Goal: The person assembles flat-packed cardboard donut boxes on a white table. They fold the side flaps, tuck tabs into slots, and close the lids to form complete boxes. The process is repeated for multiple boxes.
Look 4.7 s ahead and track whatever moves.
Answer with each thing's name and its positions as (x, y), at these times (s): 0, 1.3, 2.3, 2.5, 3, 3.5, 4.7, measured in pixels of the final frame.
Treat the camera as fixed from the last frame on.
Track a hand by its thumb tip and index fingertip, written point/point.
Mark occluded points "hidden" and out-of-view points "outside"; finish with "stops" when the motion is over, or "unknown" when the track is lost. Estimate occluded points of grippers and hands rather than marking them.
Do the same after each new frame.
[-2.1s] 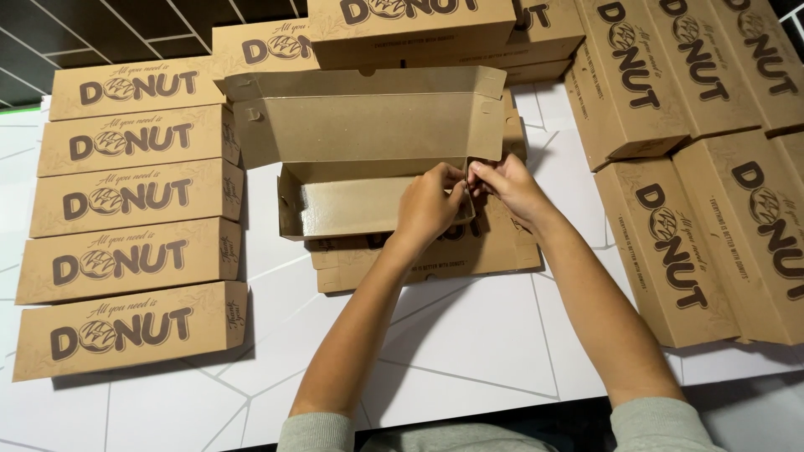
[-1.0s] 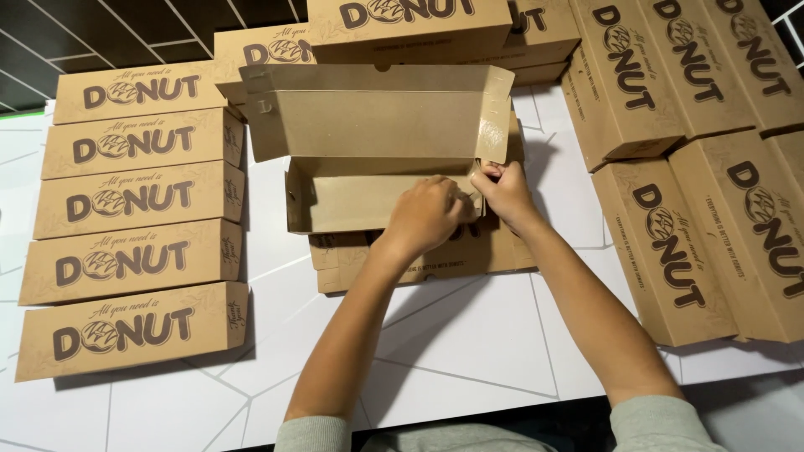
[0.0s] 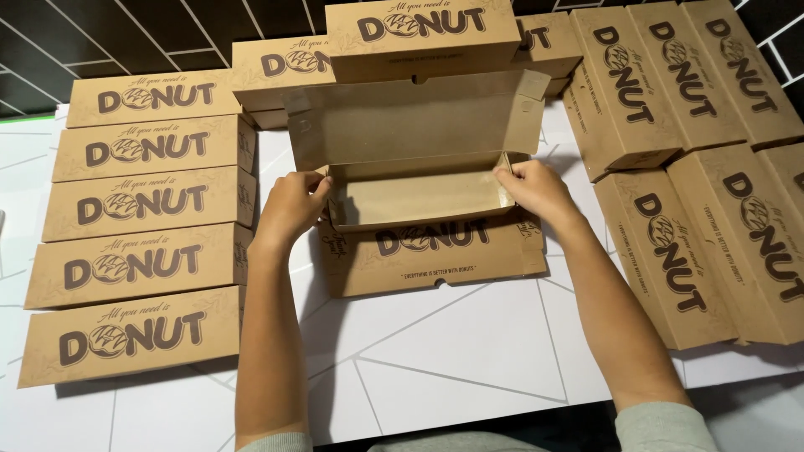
left hand: (330, 184)/(327, 186) (337, 194)/(327, 190) (332, 187)/(331, 190) (337, 188)/(331, 186) (340, 188)/(333, 182) (335, 185)/(330, 174) (334, 206)/(323, 181)
right hand: (499, 176)/(512, 198) (354, 200)/(334, 172) (357, 202)/(332, 173) (357, 203)/(336, 169) (365, 201)/(344, 178) (361, 207)/(347, 183) (500, 193)/(516, 185)

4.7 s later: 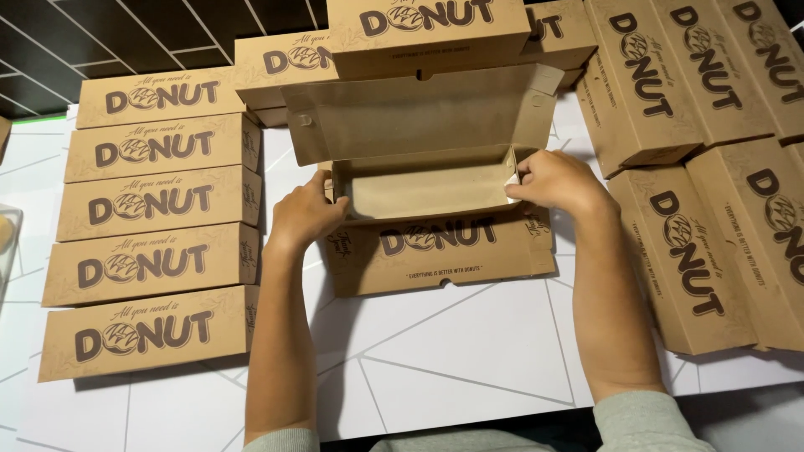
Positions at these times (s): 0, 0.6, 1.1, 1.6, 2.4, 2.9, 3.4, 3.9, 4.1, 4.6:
brown cardboard donut box: (422, 152) (418, 152) (417, 152) (415, 151) (412, 152) (415, 152) (375, 166) (345, 181) stops
left hand: (339, 206)/(327, 180) (331, 181)/(326, 179) (332, 176)/(327, 185) (328, 173)/(328, 180) (340, 208)/(322, 198) (336, 171)/(315, 189) (400, 180)/(387, 152) (451, 197)/(423, 197) (435, 190)/(426, 191) (435, 188)/(427, 185)
right hand: (508, 192)/(525, 183) (508, 162)/(516, 171) (504, 160)/(511, 160) (506, 152)/(507, 159) (505, 189)/(518, 184) (549, 111)/(566, 91) (486, 150)/(470, 122) (453, 189)/(424, 161) (443, 189)/(433, 157) (455, 178)/(452, 172)

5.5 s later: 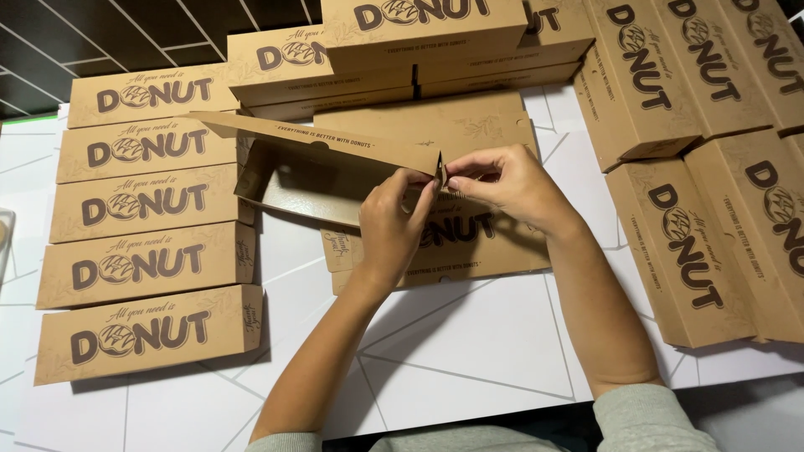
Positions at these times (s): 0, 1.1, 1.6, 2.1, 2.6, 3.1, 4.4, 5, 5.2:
brown cardboard donut box: (342, 173) (350, 167) (346, 158) (344, 154) (345, 149) (384, 161) (513, 157) stops
left hand: (437, 182)/(429, 182) (437, 187)/(436, 182) (432, 185)/(429, 188) (438, 181)/(429, 191) (436, 181)/(428, 193) (387, 167)/(403, 155) (394, 174)/(404, 163) (411, 181)/(410, 172) (412, 180)/(408, 173)
right hand: (453, 186)/(444, 172) (443, 180)/(441, 148) (441, 193)/(430, 156) (442, 199)/(424, 156) (436, 208)/(424, 155) (491, 146)/(485, 118) (428, 177)/(438, 176) (421, 178)/(429, 167) (419, 181)/(426, 168)

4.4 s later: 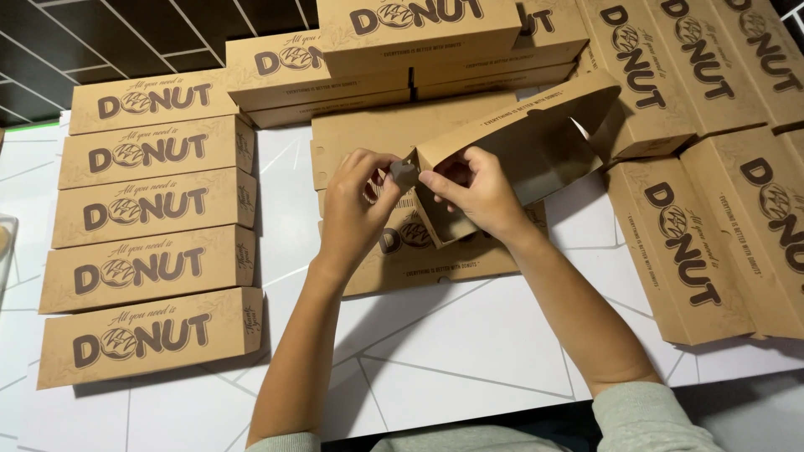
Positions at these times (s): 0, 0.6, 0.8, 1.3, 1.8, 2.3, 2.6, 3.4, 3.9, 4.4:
brown cardboard donut box: (509, 157) (506, 155) (506, 154) (503, 155) (503, 156) (502, 155) (504, 154) (506, 152) (475, 167) (432, 171)
left hand: (391, 176)/(401, 165) (409, 182)/(407, 173) (409, 182)/(406, 175) (409, 179)/(402, 178) (408, 181)/(403, 180) (409, 182)/(402, 180) (409, 185)/(407, 178) (428, 184)/(409, 169) (374, 177)/(367, 135) (323, 154)/(316, 149)
right hand: (425, 179)/(436, 177) (419, 179)/(427, 168) (417, 182)/(424, 170) (416, 185)/(421, 173) (423, 182)/(423, 173) (423, 183)/(426, 179) (420, 182)/(426, 176) (430, 173)/(429, 163) (425, 174)/(409, 167) (474, 187)/(462, 184)

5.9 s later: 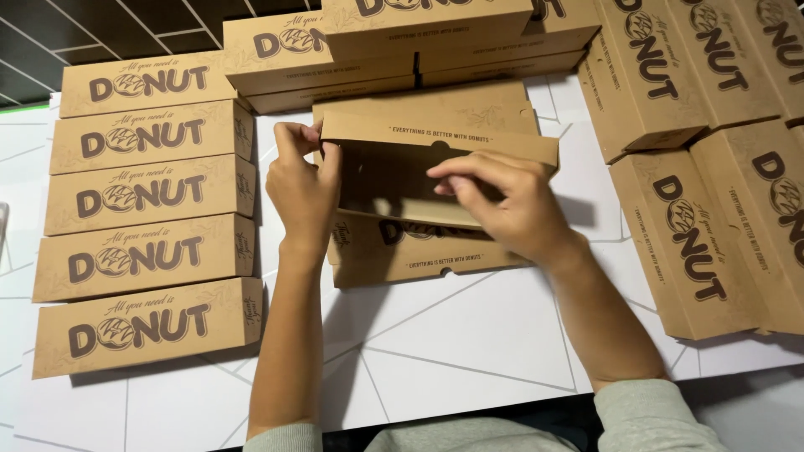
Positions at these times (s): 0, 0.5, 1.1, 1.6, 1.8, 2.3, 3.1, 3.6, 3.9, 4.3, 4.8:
brown cardboard donut box: (433, 167) (417, 174) (411, 160) (409, 163) (410, 163) (413, 157) (419, 160) (419, 161) (422, 159) (421, 159) (420, 176)
left hand: (322, 146)/(311, 137) (301, 147)/(300, 116) (292, 145)/(290, 112) (293, 156)/(292, 107) (298, 149)/(298, 113) (300, 152)/(306, 114) (316, 164)/(331, 117) (356, 156)/(347, 131) (396, 173)/(393, 135) (399, 174)/(375, 136) (346, 193)/(321, 163)
right hand: (457, 174)/(434, 174) (585, 126)/(566, 103) (529, 132)/(531, 104) (530, 131)/(514, 107) (528, 132)/(506, 114) (529, 135)/(506, 108) (525, 145)/(500, 111) (483, 141)/(480, 121) (432, 168)/(435, 135) (441, 176)/(448, 135) (481, 206)/(512, 135)

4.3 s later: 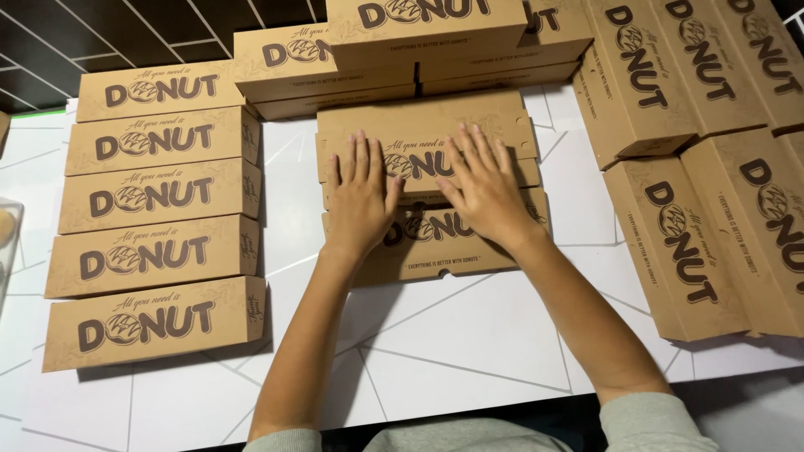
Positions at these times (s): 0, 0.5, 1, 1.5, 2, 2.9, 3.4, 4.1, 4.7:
brown cardboard donut box: (421, 163) (419, 178) (447, 195) (727, 212) (702, 243) stops
left hand: (399, 177)/(377, 141) (348, 194)/(325, 166) (351, 205)/(351, 181) (357, 215)/(365, 198) (436, 280)/(428, 224) (431, 280)/(429, 234) (428, 281)/(429, 233) (432, 279)/(428, 234) (421, 280)/(424, 234)
right hand: (439, 178)/(446, 140) (478, 207)/(508, 140) (516, 251)/(513, 196) (717, 320)/(792, 301) (706, 324)/(753, 336) (465, 276)/(462, 242) (465, 276)/(463, 255) (465, 274)/(461, 252) (470, 269)/(468, 254)

